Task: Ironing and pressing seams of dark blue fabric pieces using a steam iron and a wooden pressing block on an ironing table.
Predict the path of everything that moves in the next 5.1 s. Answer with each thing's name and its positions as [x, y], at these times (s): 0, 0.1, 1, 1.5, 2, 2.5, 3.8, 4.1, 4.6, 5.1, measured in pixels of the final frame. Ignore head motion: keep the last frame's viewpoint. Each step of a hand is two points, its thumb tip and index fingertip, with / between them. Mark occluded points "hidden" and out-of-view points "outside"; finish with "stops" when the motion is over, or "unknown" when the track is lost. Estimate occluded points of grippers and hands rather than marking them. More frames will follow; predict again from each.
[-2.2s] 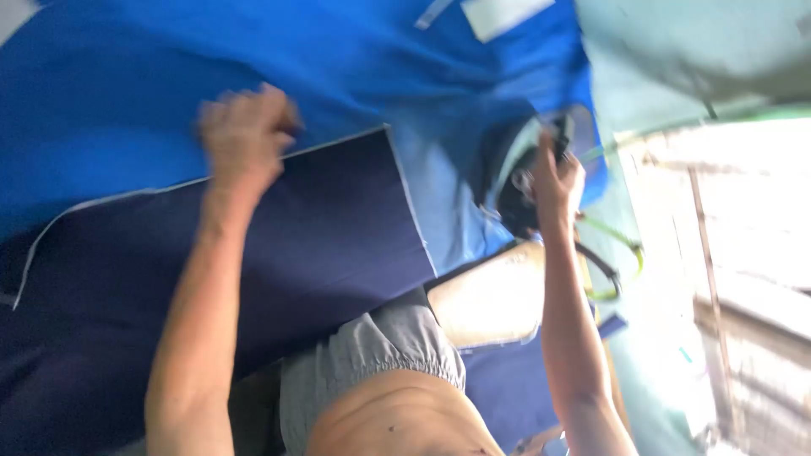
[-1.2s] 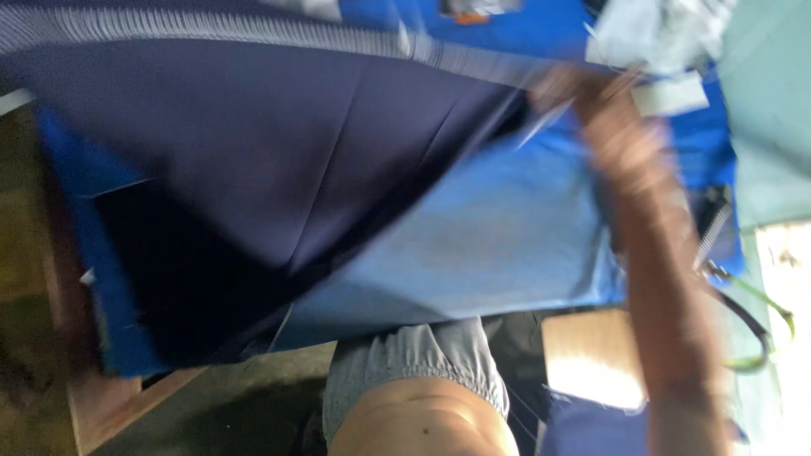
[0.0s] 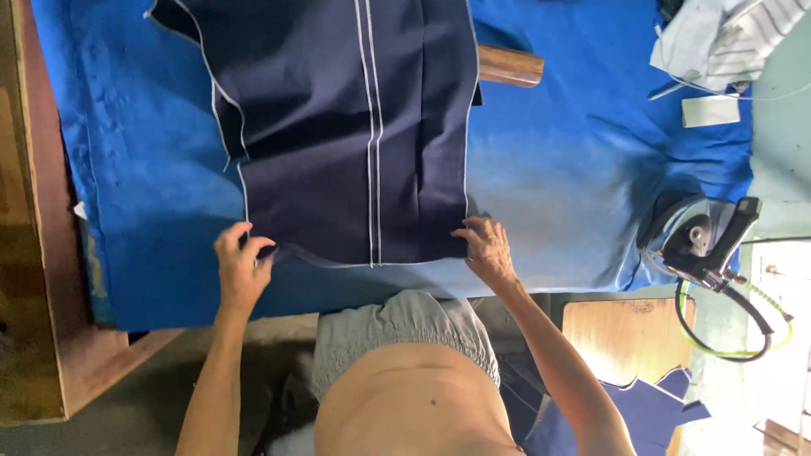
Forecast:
steam iron: [691, 241] [691, 241] [691, 241] [691, 241] [691, 241] [699, 243] [507, 255] [501, 254] [506, 253] [506, 260]
dark navy fabric piece with white edging: [348, 114] [351, 112] [355, 129] [358, 140] [362, 146] stops
left hand: [271, 250]/[268, 246] [270, 242]/[258, 249] [376, 262]/[381, 238] [400, 262]/[404, 238] [450, 257]/[461, 233] [447, 259]/[454, 238] [449, 259]/[462, 236] [436, 255]/[448, 231] [450, 257]/[461, 233] [449, 256]/[461, 234]
right hand: [467, 248]/[455, 233] [462, 241]/[460, 233] [462, 239]/[474, 244] [463, 239]/[477, 242] [505, 237]/[513, 223] [724, 202]/[731, 234] [494, 275]/[511, 265] [488, 273]/[506, 265] [493, 271]/[510, 262] [495, 279]/[512, 268]

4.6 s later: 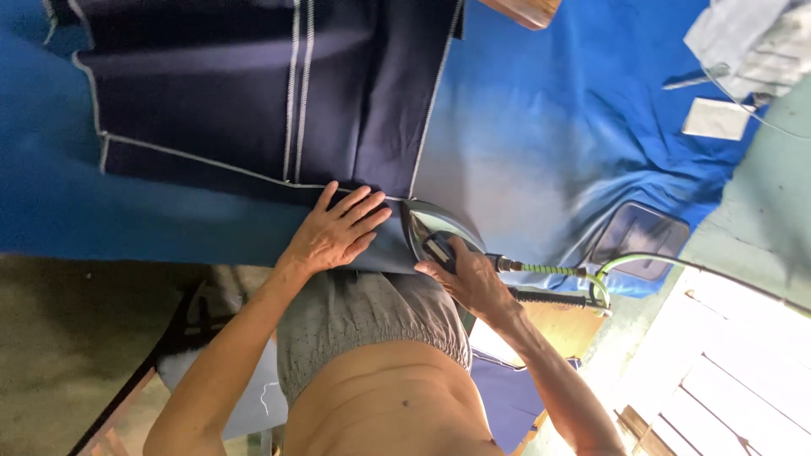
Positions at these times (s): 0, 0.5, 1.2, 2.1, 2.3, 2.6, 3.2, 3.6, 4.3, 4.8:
steam iron: [442, 243] [440, 251] [415, 237] [395, 232] [414, 240] [372, 235] [381, 232] [353, 228] [346, 222] [371, 229]
wooden pressing block: [521, 10] [521, 10] [521, 10] [521, 10] [521, 10] [521, 10] [521, 10] [521, 10] [521, 10] [463, 81]
left hand: [375, 235]/[395, 211] [376, 233]/[395, 211] [283, 218]/[294, 193] [277, 218]/[288, 195] [272, 215]/[284, 193] [266, 205]/[261, 188] [283, 198]/[233, 174] [277, 193]/[229, 170] [256, 89]/[240, 54] unknown
right hand: [419, 267]/[444, 256] [418, 278]/[443, 265] [398, 272]/[421, 251] [381, 229]/[396, 214] [397, 280]/[427, 256] [349, 272]/[382, 251] [358, 264]/[392, 246] [329, 267]/[360, 244] [302, 262]/[341, 244] [319, 269]/[360, 261]

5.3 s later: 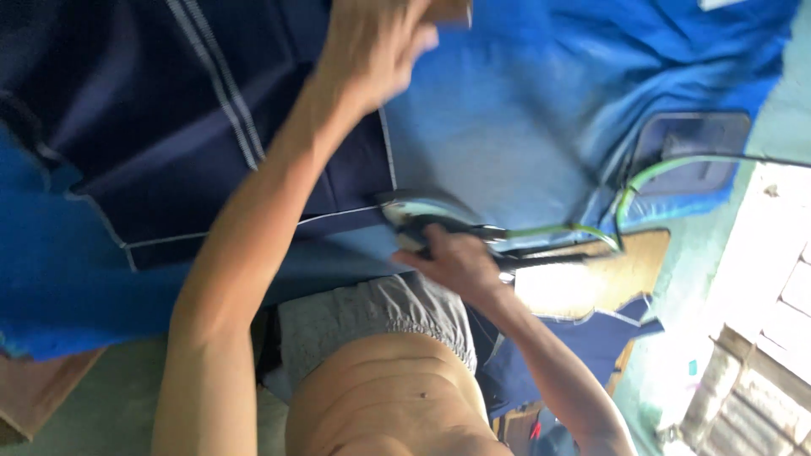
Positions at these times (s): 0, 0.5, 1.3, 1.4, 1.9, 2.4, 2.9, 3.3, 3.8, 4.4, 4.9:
steam iron: [428, 225] [484, 187] [473, 183] [469, 183] [442, 202] [322, 289] [311, 278] [289, 273] [274, 277] [242, 287] [245, 285]
wooden pressing block: [367, 152] [352, 221] [10, 286] stops
right hand: [398, 263]/[433, 244] [489, 174]/[523, 157] [473, 155]/[494, 187] [470, 156]/[491, 187] [438, 178]/[463, 207] [302, 320]/[344, 299] [293, 315]/[329, 295] [275, 312]/[313, 285] [263, 317]/[303, 294] [223, 333]/[269, 297] [229, 322]/[272, 300]

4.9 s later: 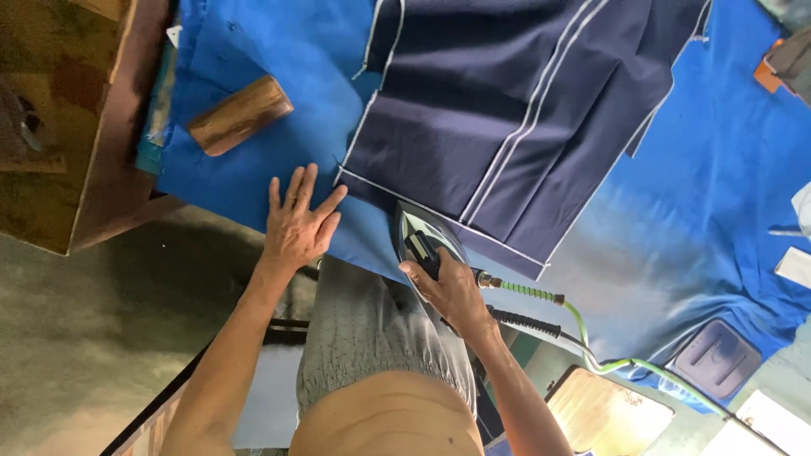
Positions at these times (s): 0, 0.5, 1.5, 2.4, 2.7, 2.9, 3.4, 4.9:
steam iron: [428, 248] [414, 242] [379, 217] [400, 233] [395, 230] [375, 215] [331, 192] [458, 264]
wooden pressing block: [238, 115] [238, 115] [238, 115] [238, 115] [238, 115] [238, 115] [257, 108] [317, 181]
left hand: [339, 212]/[348, 185] [335, 210]/[343, 186] [326, 206]/[333, 183] [338, 181]/[326, 186] [333, 181]/[322, 181] [322, 180]/[316, 180] [293, 122]/[256, 73] [391, 201]/[401, 203]
right hand: [401, 269]/[429, 275] [389, 266]/[419, 270] [349, 243]/[385, 235] [373, 250]/[406, 264] [366, 246]/[399, 257] [339, 241]/[377, 241] [281, 202]/[328, 217] [441, 279]/[463, 293]

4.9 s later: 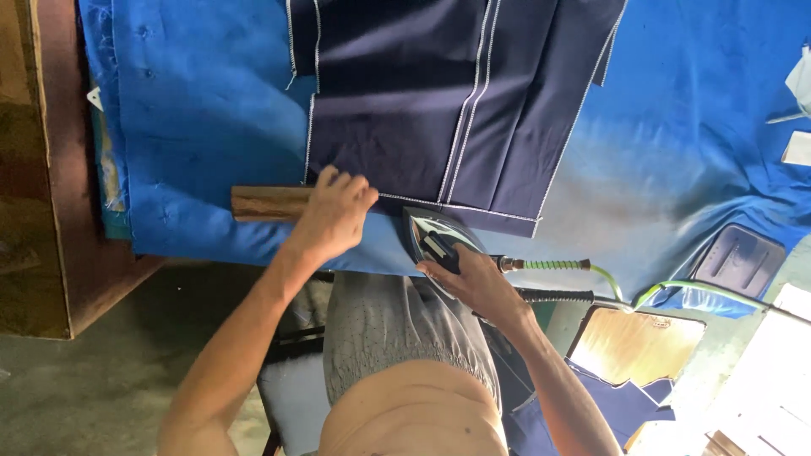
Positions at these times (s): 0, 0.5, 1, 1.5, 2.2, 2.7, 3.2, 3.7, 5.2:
steam iron: [442, 248] [417, 232] [384, 231] [530, 272] [665, 239] [655, 231] [590, 246] [566, 248] [578, 253]
wooden pressing block: [279, 204] [279, 204] [280, 203] [370, 212] [345, 205] stops
left hand: [361, 203]/[371, 202] [355, 223]/[365, 218] [312, 222]/[316, 187] [401, 227]/[413, 202] [522, 230]/[529, 223] [519, 213]/[518, 221] [522, 217]/[522, 215] [492, 219]/[492, 220] [491, 248]/[503, 230]
right hand: [428, 268]/[455, 274] [406, 276]/[423, 254] [360, 269]/[394, 256] [515, 284]/[535, 284] [684, 210]/[680, 242] [665, 208]/[663, 235] [582, 283]/[596, 266] [551, 278]/[572, 272] [568, 292]/[580, 274]

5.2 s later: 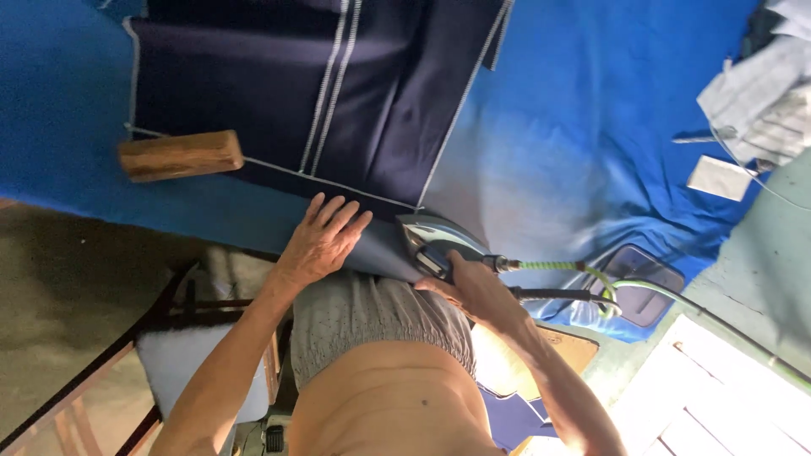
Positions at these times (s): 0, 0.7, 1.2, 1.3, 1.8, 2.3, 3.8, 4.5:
steam iron: [442, 248] [478, 266] [442, 252] [438, 251] [424, 243] [417, 241] [372, 229] [435, 251]
wooden pressing block: [180, 156] [180, 156] [180, 156] [180, 156] [180, 156] [180, 156] [180, 156] [227, 173]
left hand: [356, 231]/[369, 212] [381, 237]/[396, 219] [373, 230]/[387, 213] [360, 219]/[370, 200] [341, 221]/[355, 207] [340, 222]/[354, 207] [301, 212]/[312, 200] [259, 197]/[241, 155]
right hand: [420, 288]/[445, 271] [462, 280]/[488, 281] [425, 281]/[454, 275] [419, 280]/[449, 274] [405, 278]/[434, 264] [411, 275]/[424, 260] [347, 269]/[380, 247] [410, 253]/[440, 261]

